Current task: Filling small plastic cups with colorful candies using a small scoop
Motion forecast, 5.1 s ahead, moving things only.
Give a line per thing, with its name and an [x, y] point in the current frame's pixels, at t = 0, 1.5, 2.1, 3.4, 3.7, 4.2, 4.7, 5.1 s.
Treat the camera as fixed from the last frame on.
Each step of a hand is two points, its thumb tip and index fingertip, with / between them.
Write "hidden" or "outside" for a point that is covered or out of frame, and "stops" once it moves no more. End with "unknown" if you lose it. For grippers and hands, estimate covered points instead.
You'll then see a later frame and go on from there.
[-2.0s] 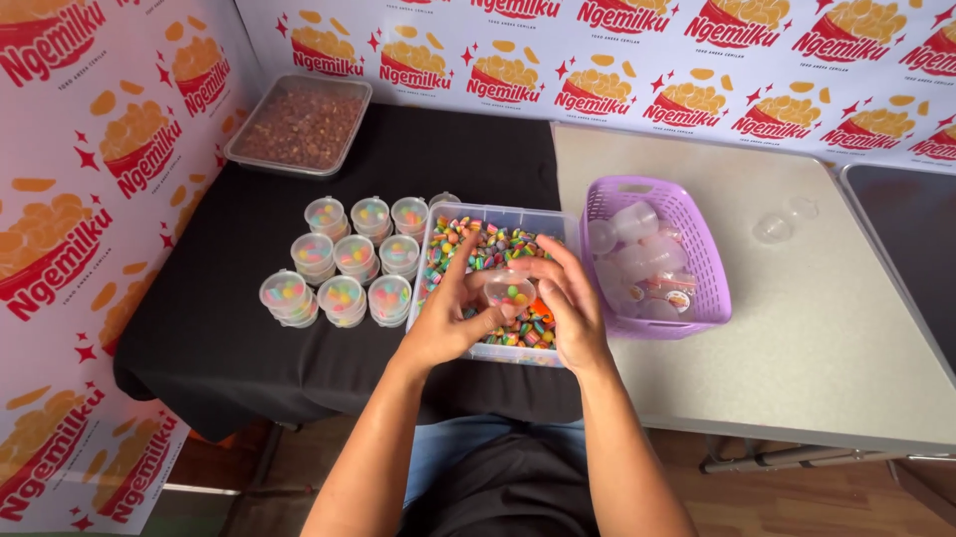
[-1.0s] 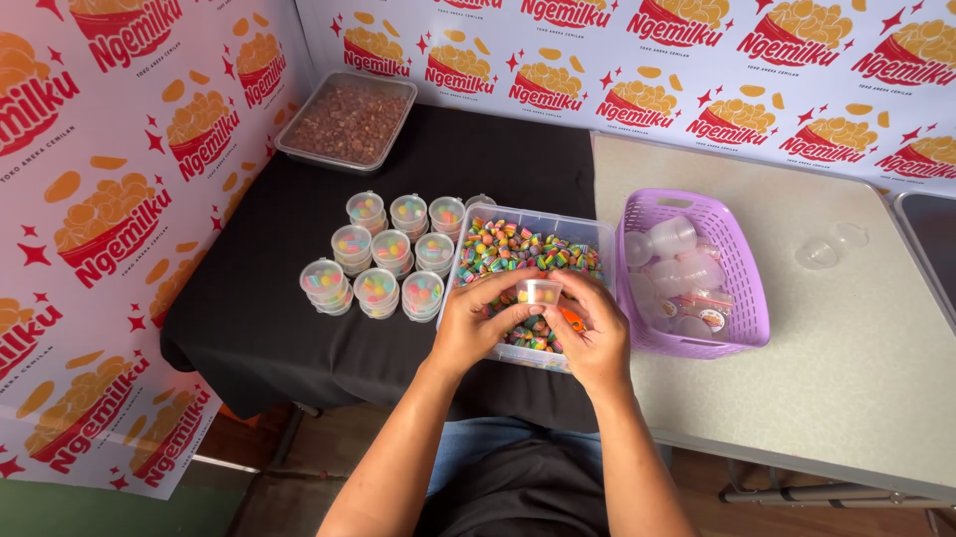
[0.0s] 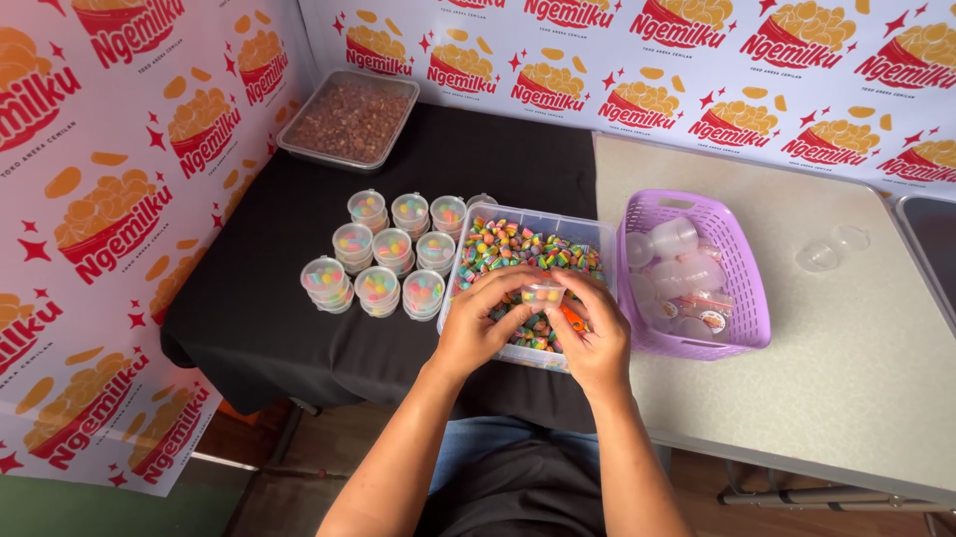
small clear lidded plastic cup: [542, 295] [546, 292] [547, 301] [502, 215] [476, 177] [481, 193] stops
left hand: [541, 305]/[541, 277] [550, 315]/[535, 265] [544, 312]/[548, 287] [507, 237]/[502, 213] [485, 187]/[483, 169] [475, 198]/[482, 194] [480, 196]/[478, 192] [485, 165]/[488, 160]
right hand: [550, 303]/[558, 275] [551, 306]/[567, 274] [553, 310]/[565, 285] [556, 305]/[590, 263] [559, 301]/[580, 261] stops

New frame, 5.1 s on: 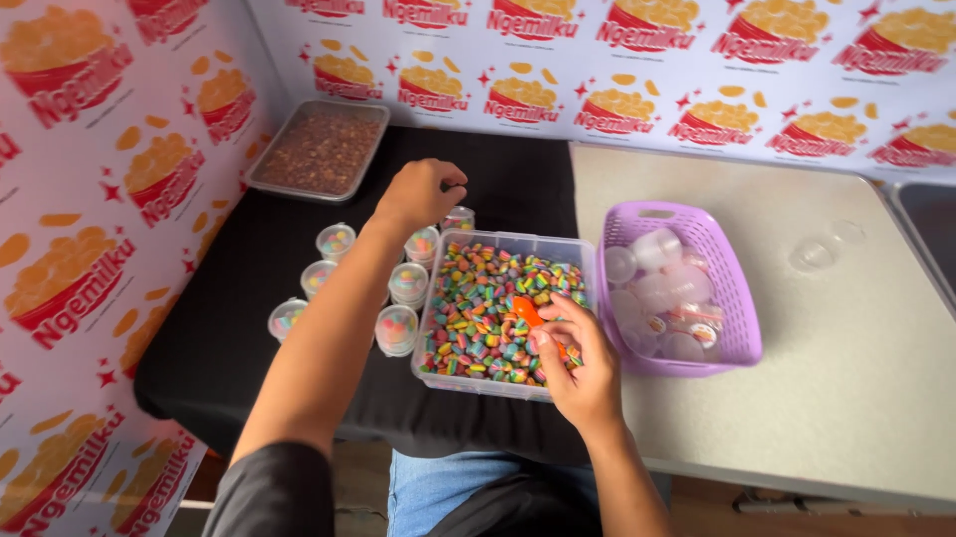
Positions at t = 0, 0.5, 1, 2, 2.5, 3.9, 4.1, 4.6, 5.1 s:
small clear lidded plastic cup: [459, 219] [465, 222] [495, 215] [536, 330] [530, 334] [530, 343] [529, 342] [524, 341] [513, 342]
left hand: [459, 192]/[463, 186] [462, 225]/[447, 211] [493, 213]/[484, 205] [532, 349]/[532, 313] [529, 349]/[524, 311] [526, 352]/[528, 329] [530, 356]/[529, 327] [532, 368]/[509, 293] [526, 369]/[522, 304]
right hand: [545, 335]/[556, 297] [547, 336]/[552, 300] [546, 333]/[562, 292] [543, 339]/[554, 312] [539, 343]/[550, 315] [536, 349]/[542, 328] [539, 349]/[550, 327] [525, 364]/[561, 322] [527, 361]/[574, 306]

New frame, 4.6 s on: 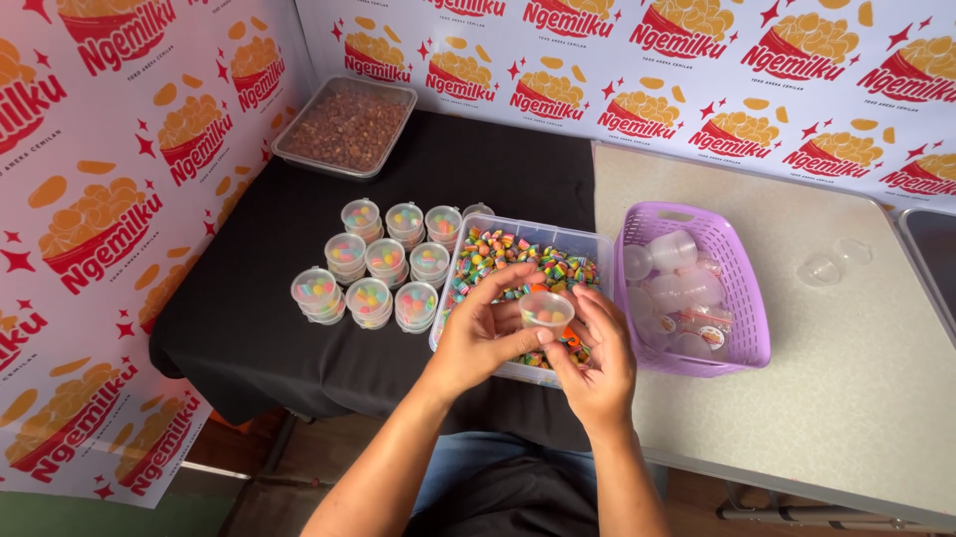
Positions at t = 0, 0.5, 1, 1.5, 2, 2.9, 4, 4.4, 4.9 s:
small clear lidded plastic cup: [545, 313] [538, 313] [483, 170] [489, 197] [488, 200] [481, 203] stops
small clear lidded plastic cup: hidden hidden hidden hidden hidden hidden [675, 248] [660, 237] [516, 285]
left hand: [551, 340]/[534, 266] [547, 338]/[547, 278] [485, 190]/[491, 169] [495, 206]/[498, 192] [482, 205]/[485, 191] [553, 302]/[566, 277] [543, 320]/[551, 305] [545, 318]/[544, 278] [530, 308]/[520, 261]
right hand: [543, 337]/[582, 298] [544, 335]/[595, 285] [559, 329]/[590, 283] [565, 320]/[590, 279] [568, 321]/[591, 281] [675, 285]/[670, 272] [684, 258]/[684, 249] [665, 241]/[658, 236] [545, 289]/[536, 296]

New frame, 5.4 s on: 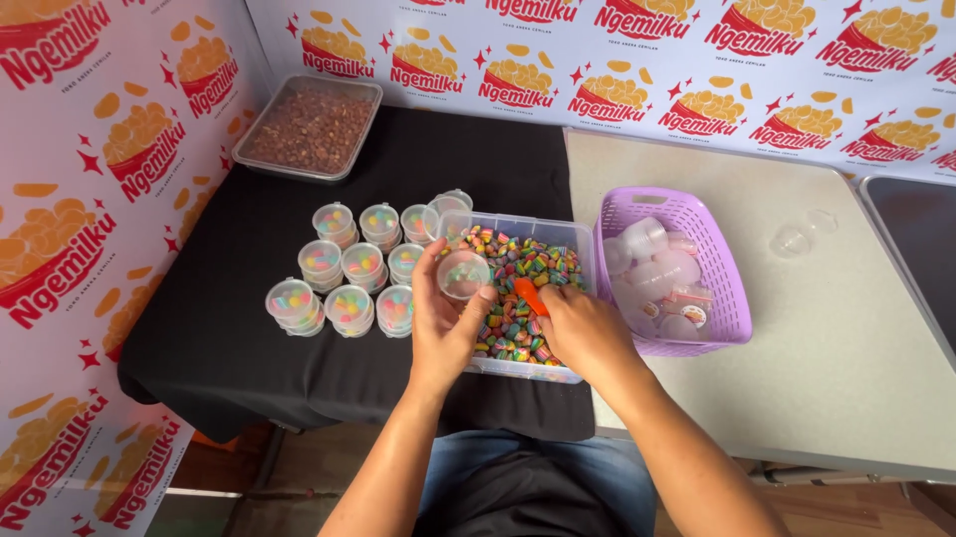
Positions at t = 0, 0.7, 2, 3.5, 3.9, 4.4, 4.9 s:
small clear lidded plastic cup: [463, 277] [466, 282] [472, 278] [504, 297] [503, 296] [489, 281] [485, 279]
small orange scoop: [530, 295] [561, 277] [534, 263] [542, 296] [538, 297] [587, 284] [565, 288]
left hand: [486, 290]/[447, 245] [479, 298]/[459, 249] [489, 297]/[462, 240] [516, 324]/[499, 266] [517, 324]/[502, 266] [502, 303]/[479, 255] [494, 302]/[471, 253]
right hand: [542, 322]/[547, 307] [561, 279]/[561, 271] [533, 260]/[530, 255] [567, 285]/[555, 281] [560, 290]/[548, 285] [610, 293]/[601, 279] [582, 295]/[574, 282]

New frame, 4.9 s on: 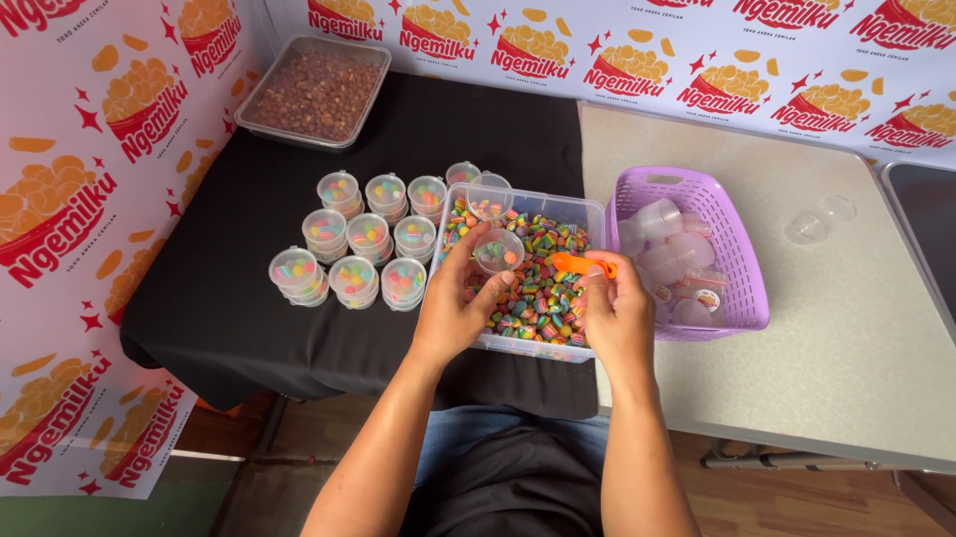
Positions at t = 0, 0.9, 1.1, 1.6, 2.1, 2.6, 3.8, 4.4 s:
small orange scoop: [580, 264] [585, 262] [588, 258] [584, 260] [585, 262] [589, 252] [530, 264] [590, 243]
left hand: [507, 276]/[484, 224] [512, 276]/[489, 221] [515, 276]/[489, 220] [514, 275]/[490, 220] [514, 275]/[490, 220] [517, 281]/[493, 226] [522, 290]/[502, 232] [515, 281]/[491, 227]
right hand: [597, 272]/[589, 258] [600, 258]/[588, 258] [602, 255]/[591, 254] [600, 254]/[586, 254] [602, 256]/[587, 255] [614, 247]/[598, 243] [555, 263]/[539, 249] [607, 246]/[602, 232]

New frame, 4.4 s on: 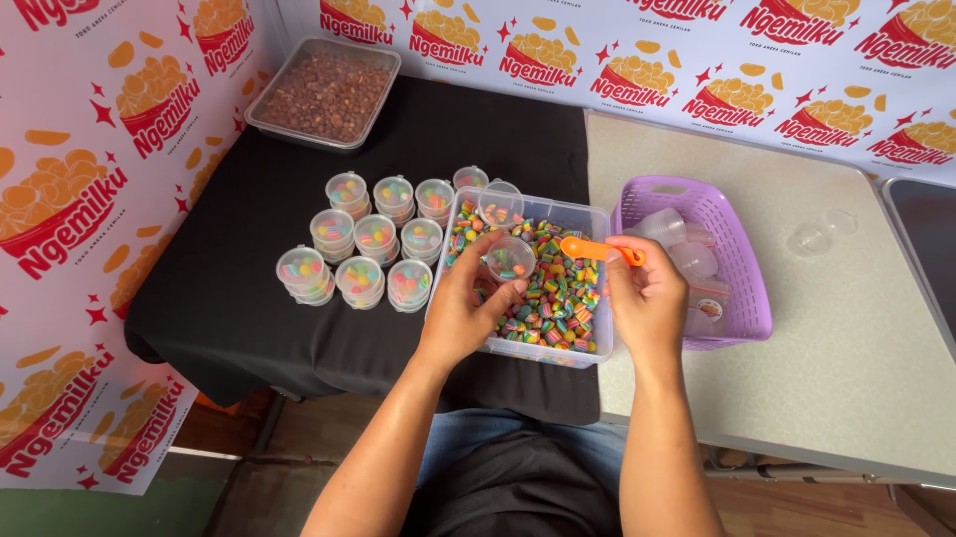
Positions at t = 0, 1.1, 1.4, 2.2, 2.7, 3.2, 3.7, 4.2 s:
small clear lidded plastic cup: [508, 261] [491, 247] [492, 248] [482, 244] [484, 246] [486, 244] [490, 251] [507, 262]
small orange scoop: [597, 251] [551, 258] [556, 254] [537, 219] [539, 227] [539, 226] [550, 236] [551, 254]
left hand: [523, 287]/[500, 232] [505, 267]/[470, 213] [510, 270]/[477, 212] [496, 266]/[460, 212] [496, 267]/[462, 211] [498, 267]/[464, 213] [510, 270]/[478, 222] [523, 287]/[501, 238]
right hand: [614, 254]/[610, 240] [561, 254]/[550, 248] [569, 246]/[559, 244] [549, 207]/[542, 207] [551, 214]/[543, 214] [557, 215]/[544, 218] [581, 229]/[564, 224] [581, 253]/[564, 244]

